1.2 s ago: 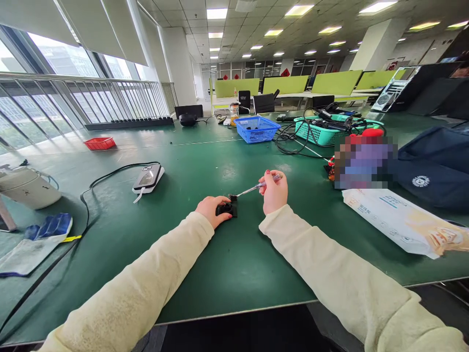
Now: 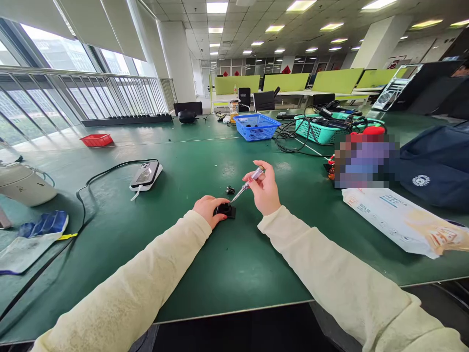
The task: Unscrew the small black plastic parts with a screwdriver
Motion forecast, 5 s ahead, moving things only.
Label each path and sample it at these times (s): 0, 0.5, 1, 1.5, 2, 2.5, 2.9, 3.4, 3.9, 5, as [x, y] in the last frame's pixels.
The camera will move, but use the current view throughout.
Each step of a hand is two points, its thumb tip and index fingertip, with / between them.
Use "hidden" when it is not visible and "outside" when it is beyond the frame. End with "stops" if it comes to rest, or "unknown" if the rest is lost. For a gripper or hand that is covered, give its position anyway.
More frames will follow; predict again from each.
silver screwdriver: [248, 184] [238, 189] [240, 190] [239, 190] [227, 199] [244, 188] [239, 189] [257, 178] [245, 181] [253, 186]
flat black plastic plate: [222, 209] [222, 210] [222, 210] [222, 210] [219, 210] [223, 209] [222, 209] [210, 196] hidden hidden
square black plastic base: [231, 212] [228, 213] [231, 214] [230, 213] [232, 212] [234, 211] [230, 211] [229, 209] [229, 209] [213, 218]
left hand: [223, 216]/[228, 203] [223, 217]/[229, 203] [224, 217]/[229, 204] [226, 218]/[229, 202] [222, 219]/[224, 207] [222, 217]/[228, 204] [222, 214]/[230, 202] [207, 199]/[210, 188] [229, 215]/[222, 193] [216, 222]/[218, 217]
right hand: [246, 179]/[252, 165] [235, 186]/[235, 172] [240, 184]/[240, 167] [235, 187]/[236, 169] [228, 201]/[216, 191] [239, 187]/[241, 172] [234, 189]/[232, 176] [257, 171]/[267, 163] [247, 178]/[250, 170] [257, 175]/[261, 165]

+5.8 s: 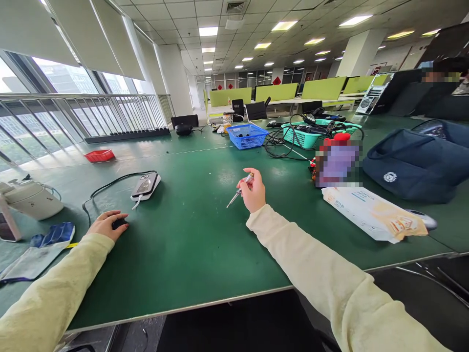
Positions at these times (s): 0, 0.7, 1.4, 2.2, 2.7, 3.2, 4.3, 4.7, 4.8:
silver screwdriver: [240, 192] [237, 193] [234, 198] [234, 199] [232, 199] [241, 194] [235, 198] stops
left hand: [125, 220]/[128, 216] [116, 219]/[114, 216] [118, 219]/[120, 216] [118, 221]/[118, 216] [112, 222]/[116, 217] [104, 219]/[111, 213] [109, 218]/[108, 215] [116, 219]/[114, 221] [117, 220]/[115, 223]
right hand: [241, 181]/[243, 172] [238, 183]/[240, 174] [233, 188]/[234, 179] [232, 188]/[232, 180] [232, 188]/[232, 180] [242, 182]/[245, 176] [235, 185]/[238, 179] stops

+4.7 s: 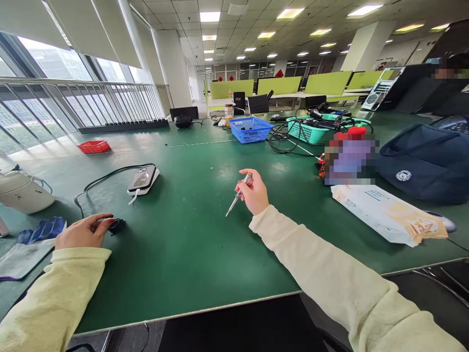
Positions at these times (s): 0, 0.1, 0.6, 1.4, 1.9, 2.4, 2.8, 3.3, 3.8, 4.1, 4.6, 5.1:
silver screwdriver: [237, 196] [238, 194] [238, 195] [237, 196] [237, 194] [237, 196] [237, 196] [240, 190] [244, 186] [239, 186] stops
flat black plastic plate: hidden hidden hidden [99, 229] [103, 211] [114, 222] [118, 224] [191, 215] [222, 208] stops
square black plastic base: [118, 226] [118, 226] [118, 226] [118, 226] [118, 226] [123, 225] [127, 224] [200, 217] [228, 211] stops
left hand: [110, 213]/[108, 215] [111, 214]/[109, 217] [116, 214]/[110, 218] [101, 218]/[92, 222] [97, 217]/[97, 223] [111, 222]/[113, 212] [117, 226]/[115, 216] [188, 219]/[191, 208] [221, 213]/[225, 203] stops
right hand: [239, 181]/[240, 174] [239, 181]/[241, 173] [238, 182]/[239, 174] [238, 181]/[239, 174] [238, 182]/[239, 174] [237, 182]/[238, 174] [237, 182]/[239, 174] [239, 175]/[245, 170] [248, 168]/[252, 173] [242, 173]/[246, 175] stops

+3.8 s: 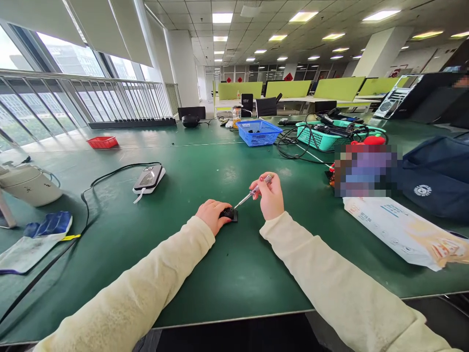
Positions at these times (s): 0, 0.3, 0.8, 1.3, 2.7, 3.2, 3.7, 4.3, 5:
right hand: [259, 175]/[262, 180] [253, 180]/[256, 181] [252, 181]/[254, 181] [253, 180]/[255, 181] [253, 179]/[259, 178] [246, 181]/[253, 180] [247, 181]/[251, 181] [249, 182]/[255, 179] [252, 181]/[256, 179]

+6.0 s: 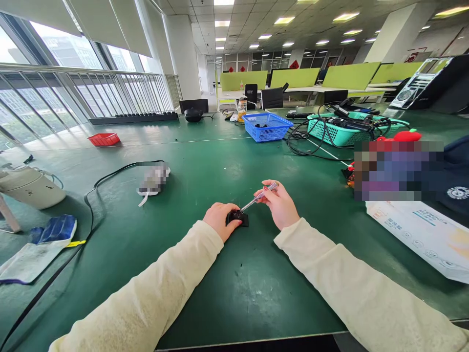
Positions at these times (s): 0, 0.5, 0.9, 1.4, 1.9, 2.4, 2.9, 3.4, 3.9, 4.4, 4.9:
right hand: [261, 185]/[263, 184] [268, 182]/[271, 180] [270, 182]/[272, 178] [267, 184]/[271, 179] [260, 184]/[266, 181] [267, 186]/[273, 179] [259, 187]/[268, 177] [260, 189]/[267, 184] [257, 190]/[263, 184] [264, 187]/[271, 174] [252, 196]/[257, 178]

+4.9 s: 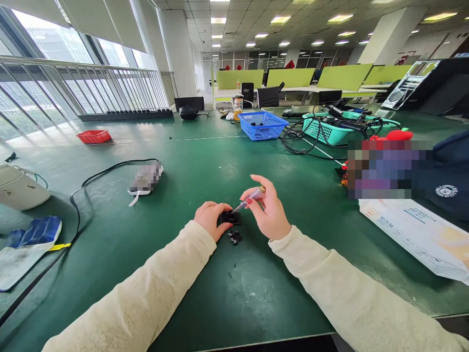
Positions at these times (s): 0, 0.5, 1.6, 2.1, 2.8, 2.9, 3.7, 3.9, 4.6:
silver screwdriver: [248, 200] [252, 197] [251, 200] [250, 200] [256, 193] [258, 193] [262, 194] stops
left hand: [227, 223]/[231, 211] [226, 223]/[232, 210] [226, 221]/[231, 209] [224, 216]/[234, 202] [241, 235]/[233, 204] [249, 250]/[243, 210] [236, 227]/[238, 215] [235, 224]/[236, 214] [238, 235]/[235, 219]
right hand: [247, 196]/[251, 177] [251, 191]/[255, 176] [252, 196]/[253, 180] [252, 195]/[255, 178] [256, 188]/[261, 174] [257, 188]/[262, 173] [263, 184]/[269, 169] [264, 183]/[269, 169] [261, 185]/[266, 171]

